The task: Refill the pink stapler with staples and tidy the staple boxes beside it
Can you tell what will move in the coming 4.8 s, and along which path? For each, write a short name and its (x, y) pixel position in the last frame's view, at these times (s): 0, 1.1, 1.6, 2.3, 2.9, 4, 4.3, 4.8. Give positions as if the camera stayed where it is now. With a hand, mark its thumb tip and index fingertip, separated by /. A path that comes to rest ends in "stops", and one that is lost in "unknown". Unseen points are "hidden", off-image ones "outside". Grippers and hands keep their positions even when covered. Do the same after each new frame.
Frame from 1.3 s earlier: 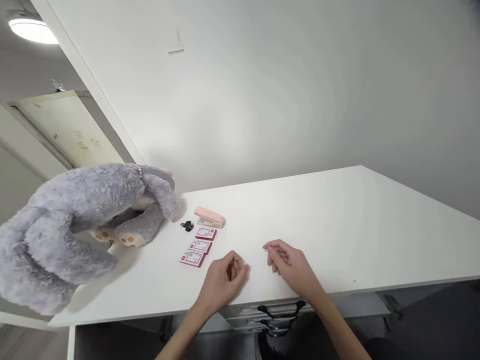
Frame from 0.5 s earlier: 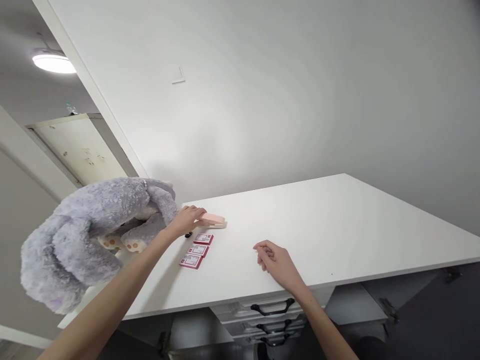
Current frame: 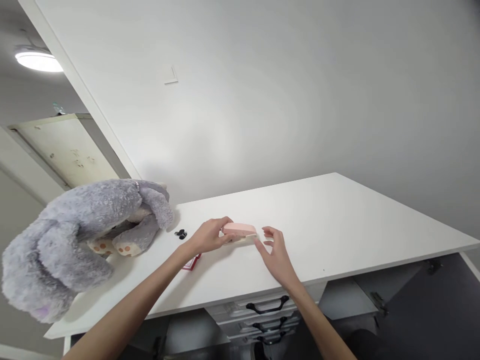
pink stapler: (239, 232) (251, 243) (253, 241) (255, 241) (261, 244) (264, 233) (262, 232) (257, 231)
left hand: (236, 235)/(234, 231) (248, 247)/(248, 243) (251, 245)/(252, 241) (255, 246)/(251, 245) (259, 260)/(255, 246) (249, 244)/(246, 234) (249, 241)/(245, 232) (240, 239)/(236, 227)
right hand: (259, 238)/(263, 230) (254, 242)/(253, 242) (255, 240)/(255, 240) (258, 237)/(258, 237) (260, 236)/(258, 238) (288, 229)/(294, 221) (291, 229)/(294, 228) (291, 233)/(289, 233)

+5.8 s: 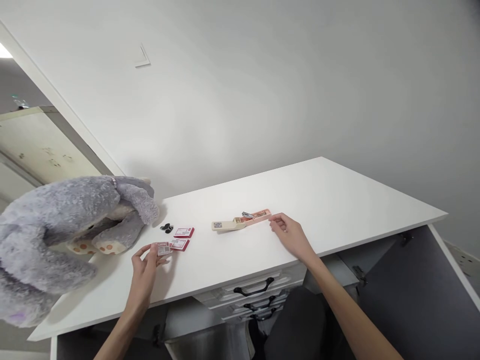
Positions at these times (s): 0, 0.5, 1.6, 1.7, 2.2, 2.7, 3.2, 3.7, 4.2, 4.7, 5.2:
red and white staple box: (184, 232) (184, 232) (187, 231) (190, 228) (194, 234) (211, 248) (216, 249) (215, 252) (209, 249) stops
left hand: (158, 244)/(150, 246) (188, 246)/(171, 233) (194, 232)/(178, 223) (197, 232)/(184, 220) (195, 242)/(187, 230) (212, 261)/(202, 241) (209, 260)/(205, 240) (208, 260)/(202, 248) (204, 257)/(196, 249) stops
right hand: (273, 223)/(270, 222) (273, 224)/(270, 223) (273, 224)/(270, 223) (272, 224)/(270, 223) (272, 223)/(270, 223) (231, 246)/(231, 244) (221, 246)/(213, 244) (221, 248)/(213, 246) (216, 260)/(216, 244) stops

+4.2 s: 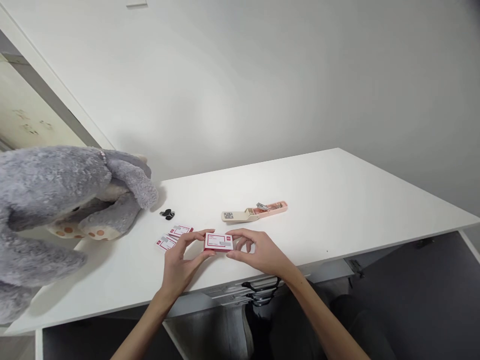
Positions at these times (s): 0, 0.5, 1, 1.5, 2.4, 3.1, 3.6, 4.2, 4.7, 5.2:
red and white staple box: (218, 242) (218, 242) (219, 242) (214, 237) (223, 244) (221, 243) (216, 235) (219, 238) (195, 219) (196, 216)
left hand: (212, 251)/(203, 241) (212, 251)/(202, 242) (211, 248)/(204, 241) (205, 242)/(206, 238) (216, 255)/(214, 254) (215, 253)/(212, 252) (209, 244)/(199, 233) (212, 243)/(206, 232) (192, 223)/(183, 209) (201, 229)/(200, 214)
right hand: (227, 255)/(226, 236) (228, 254)/(225, 238) (228, 255)/(225, 238) (231, 246)/(229, 228) (236, 244)/(230, 244) (239, 240)/(236, 244) stops

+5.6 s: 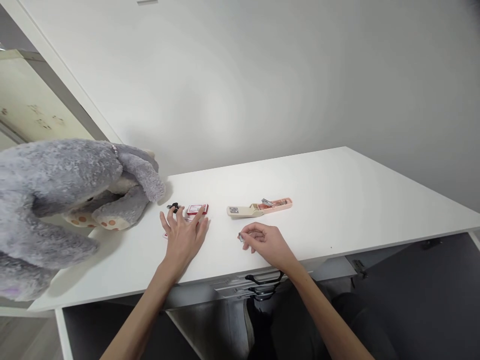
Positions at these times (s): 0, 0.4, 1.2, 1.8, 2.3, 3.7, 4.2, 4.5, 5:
strip of metal staples: (241, 237) (241, 238) (241, 236) (236, 234) (236, 238) (252, 217) (269, 208) (267, 208) (265, 211)
left hand: (204, 221)/(206, 207) (205, 222)/(206, 209) (229, 238)/(232, 229) (232, 239)/(233, 237) (234, 239)/(234, 236) (233, 205)/(236, 207) stops
right hand: (240, 235)/(242, 238) (240, 235)/(241, 238) (241, 232)/(244, 236) (239, 234)/(238, 234) (238, 242)/(235, 237) (254, 219)/(252, 216) (274, 208)/(269, 205) (271, 211)/(267, 207) (267, 213)/(263, 210)

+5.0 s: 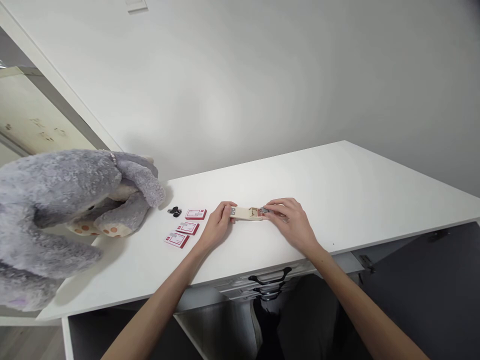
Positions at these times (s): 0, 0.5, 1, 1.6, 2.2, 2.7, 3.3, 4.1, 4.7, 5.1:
pink stapler: (259, 213) (259, 204) (265, 208) (264, 212) (261, 215) (257, 216) (268, 209) (274, 208) stops
red and white staple box: (196, 214) (196, 214) (196, 214) (196, 214) (196, 214) (196, 214) (196, 214) (223, 215) (260, 217) (258, 217)
red and white staple box: (187, 228) (187, 228) (187, 228) (187, 228) (187, 228) (187, 228) (187, 228) (217, 226) (243, 224) (243, 219)
red and white staple box: (177, 240) (177, 240) (177, 240) (177, 240) (177, 240) (177, 240) (177, 240) hidden hidden (231, 221)
left hand: (232, 205)/(237, 208) (225, 200)/(232, 205) (242, 213)/(240, 207) (248, 220)/(244, 213) (253, 226)/(249, 217) (255, 228)/(250, 220) (235, 216)/(233, 206) (220, 234)/(225, 218) (253, 234)/(257, 209) (247, 233)/(241, 205)
right hand: (266, 213)/(262, 210) (281, 199)/(286, 188) (282, 200)/(279, 199) (272, 209)/(270, 199) (266, 215)/(263, 203) (262, 221)/(256, 207) (267, 215)/(268, 206) (271, 212)/(273, 204) (268, 211)/(271, 199) (278, 203)/(276, 198)

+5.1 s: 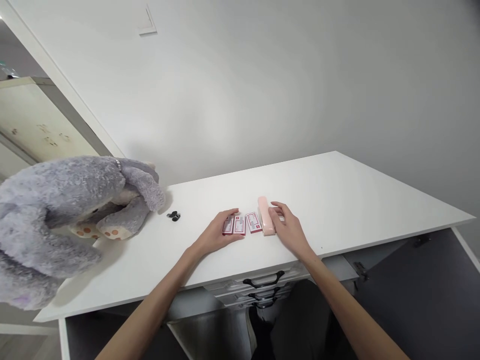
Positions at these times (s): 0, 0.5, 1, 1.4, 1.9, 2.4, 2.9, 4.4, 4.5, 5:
red and white staple box: (239, 224) (247, 217) (252, 218) (255, 226) stops
red and white staple box: (228, 225) (236, 220) (247, 217) (252, 218) stops
bunch of black binder clips: (174, 216) (174, 216) (174, 216) (174, 216) (174, 216) (174, 216) (174, 216) (251, 206) stops
left hand: (242, 237)/(238, 211) (252, 229)/(243, 203) (267, 233)/(248, 191) (254, 232)/(244, 205) (253, 235)/(242, 201) (255, 233)/(244, 202) (219, 225)/(213, 207) (236, 219)/(249, 198) (236, 219)/(247, 197) (223, 209)/(226, 198)

